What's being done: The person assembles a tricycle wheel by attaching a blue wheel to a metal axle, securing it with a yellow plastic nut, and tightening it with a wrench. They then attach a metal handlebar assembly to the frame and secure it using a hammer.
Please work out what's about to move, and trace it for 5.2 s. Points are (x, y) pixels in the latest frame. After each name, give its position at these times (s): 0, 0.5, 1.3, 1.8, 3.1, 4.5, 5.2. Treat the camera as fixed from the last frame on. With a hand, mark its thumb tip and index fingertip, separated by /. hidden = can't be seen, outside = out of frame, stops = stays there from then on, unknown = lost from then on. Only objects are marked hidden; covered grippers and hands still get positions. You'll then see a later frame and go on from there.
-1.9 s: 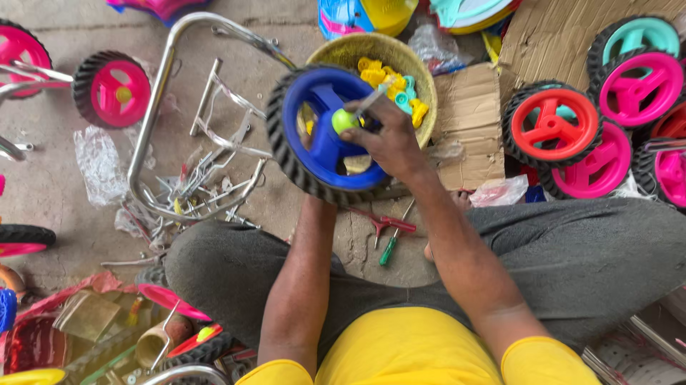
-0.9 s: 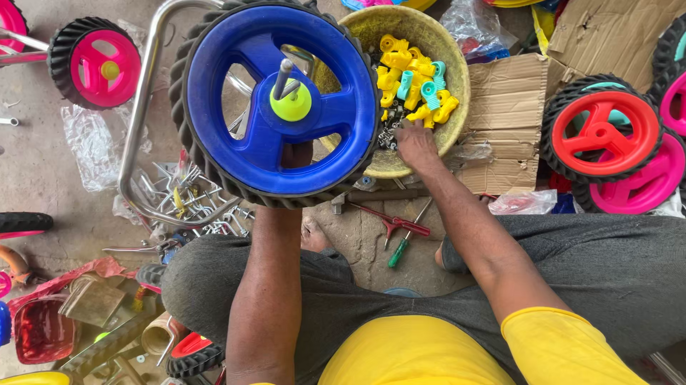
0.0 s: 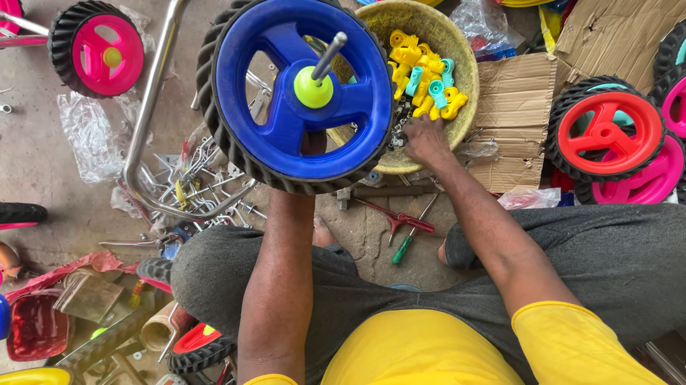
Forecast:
blue wheel with black tyre and axle: (298, 94) (314, 104) (310, 110) (333, 117) (340, 123) (360, 117) (364, 123)
small metal spacer sleeve: hidden hidden hidden (427, 82) (451, 81) (393, 110) (400, 115)
left hand: (286, 100)/(292, 87) (294, 102)/(299, 88) (292, 105)/(296, 91) (324, 99)/(330, 86) (345, 95)/(353, 83) (329, 107)/(330, 101) (334, 105)/(338, 107)
right hand: (414, 146)/(405, 139) (395, 145)/(398, 131) (393, 128)/(398, 108) (434, 89)/(436, 70) (454, 88)/(465, 67) (406, 126)/(418, 82) (393, 126)/(399, 104)

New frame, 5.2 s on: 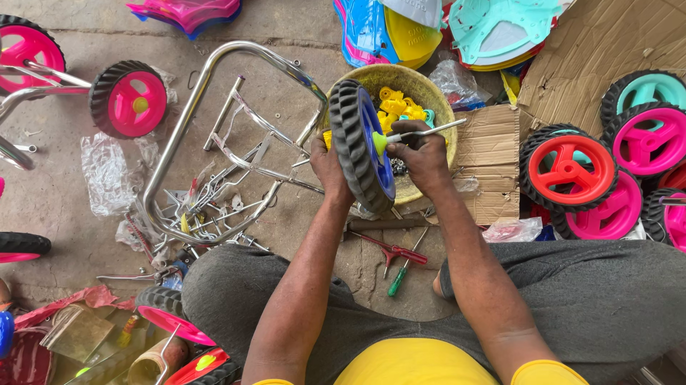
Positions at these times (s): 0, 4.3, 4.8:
right hand: (388, 147)/(393, 129) (422, 169)/(420, 164) (475, 109)/(464, 91)

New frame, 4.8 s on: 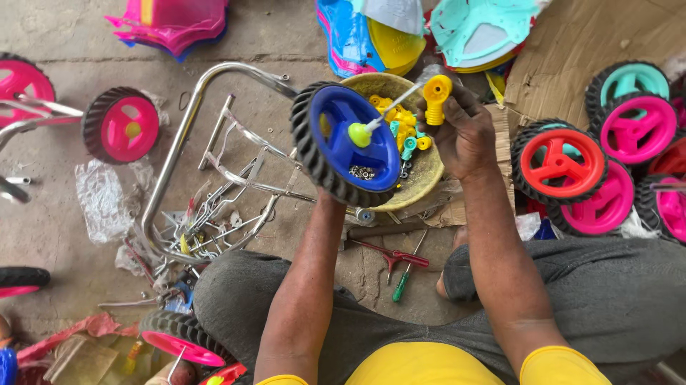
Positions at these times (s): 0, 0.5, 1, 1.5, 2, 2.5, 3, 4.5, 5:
blue wheel with black tyre and axle: hidden (341, 144) (343, 143) (342, 142) (343, 146) (344, 144) (362, 132) (522, 81) (513, 76)
yellow plastic axle nut: (436, 96) (390, 102) (383, 105) (390, 100) (378, 126) (376, 129) (389, 125) (575, 78) (558, 69)
right hand: (453, 103)/(442, 86) (435, 101)/(429, 75) (435, 100)/(432, 76) (428, 104)/(434, 75) (393, 138)/(396, 106) (377, 142)/(382, 118) (389, 144)/(385, 135) (546, 96)/(543, 93) (530, 100)/(525, 97)

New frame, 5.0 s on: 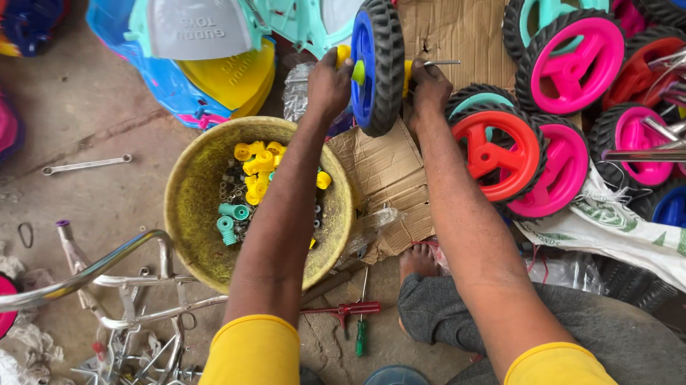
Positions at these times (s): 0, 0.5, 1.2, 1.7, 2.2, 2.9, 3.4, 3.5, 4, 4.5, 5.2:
blue wheel with black tyre and axle: (376, 66) (405, 64) (311, 55) stops
chrome handlebar fork with black grips: hidden hidden hidden hidden hidden hidden outside outside outside outside (142, 282)
left hand: (348, 63)/(337, 53) (382, 66)/(366, 41) outside (584, 313)/(611, 295) (607, 347)/(622, 323) (621, 348)/(623, 331) (661, 361)/(665, 342) (665, 361)/(663, 337) (339, 342)/(439, 309) outside (200, 288)/(202, 281)
right hand: (417, 66)/(412, 63) (460, 73)/(459, 71) (683, 353)/(680, 328) (604, 355)/(622, 353) unknown

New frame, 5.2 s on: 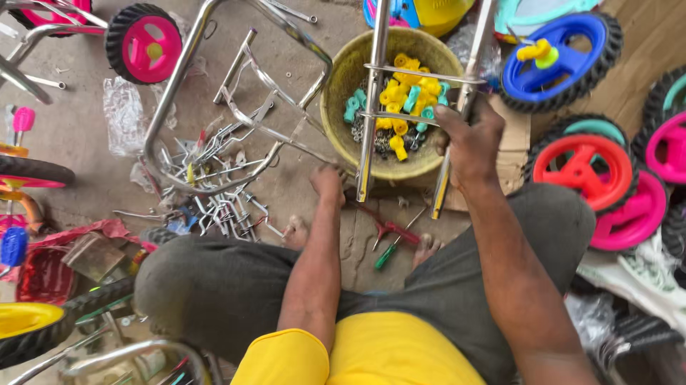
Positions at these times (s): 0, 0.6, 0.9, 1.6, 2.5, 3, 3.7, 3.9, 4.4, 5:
chrome handlebar fork with black grips: (418, 94) (376, 57) (376, 52) (283, 112) (260, 110) (253, 103) (250, 98) (235, 83) (187, 50) (197, 69)
chrome tricycle frame: (252, 91) (243, 67) (233, 36) (169, 71) (187, 55) (184, 65) (188, 53) (171, 36) (118, 28) (131, 49)
left hand: (331, 153)/(329, 151) (294, 150)/(294, 149) (268, 102)/(265, 98) (187, 118)/(238, 85) (243, 123)/(232, 97) (232, 117)/(229, 97) (225, 112)/(233, 95) (208, 94)/(216, 84) (119, 30)/(159, 30) (174, 86)/(190, 84)
right hand: (436, 110)/(445, 104) (393, 68)/(400, 62) (403, 68)/(406, 54) (315, 119)/(315, 106) (287, 112)/(281, 99) (281, 107)/(276, 97) (273, 95)/(267, 91) (254, 83)/(244, 74) (207, 45)/(200, 43) (236, 75)/(218, 67)

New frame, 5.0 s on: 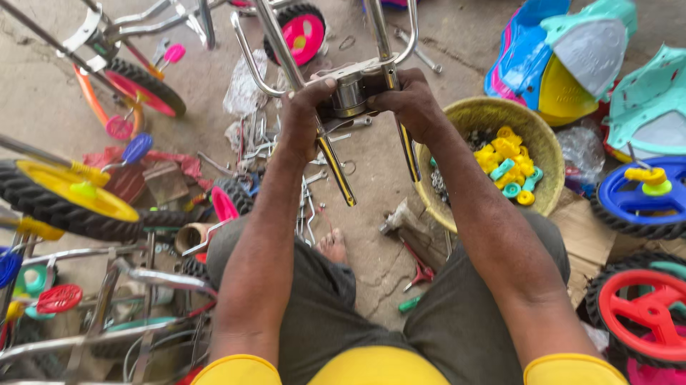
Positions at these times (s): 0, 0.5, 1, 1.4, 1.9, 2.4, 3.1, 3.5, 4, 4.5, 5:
chrome handlebar fork with black grips: (349, 88) (358, 144) (380, 162) (378, 157) (361, 153) (356, 146) (349, 152) (359, 164) (365, 180) (376, 184) (374, 188)
chrome tricycle frame: (327, 59) (325, 70) (347, 76) (347, 76) (340, 64) (352, 57) (340, 64) (332, 83) (343, 85) (356, 98) (352, 103)
left hand: (327, 92)/(336, 95) (346, 151)/(344, 141) (368, 189)/(358, 179) (360, 182)/(354, 178) (337, 160)/(346, 161) (310, 150)/(328, 140) (302, 169)/(325, 148) (323, 181)/(345, 159) (340, 189)/(355, 174) (351, 196)/(368, 182) (340, 198)/(360, 182)
right hand: (376, 107)/(365, 93) (371, 156)/(373, 144) (403, 184)/(402, 180) (385, 155)/(375, 138) (353, 153)/(357, 132) (342, 138)/(343, 125) (321, 122)/(339, 134) (330, 170)/(337, 156) (375, 167)/(383, 176) (385, 173)/(389, 173) (505, 188)/(507, 185)

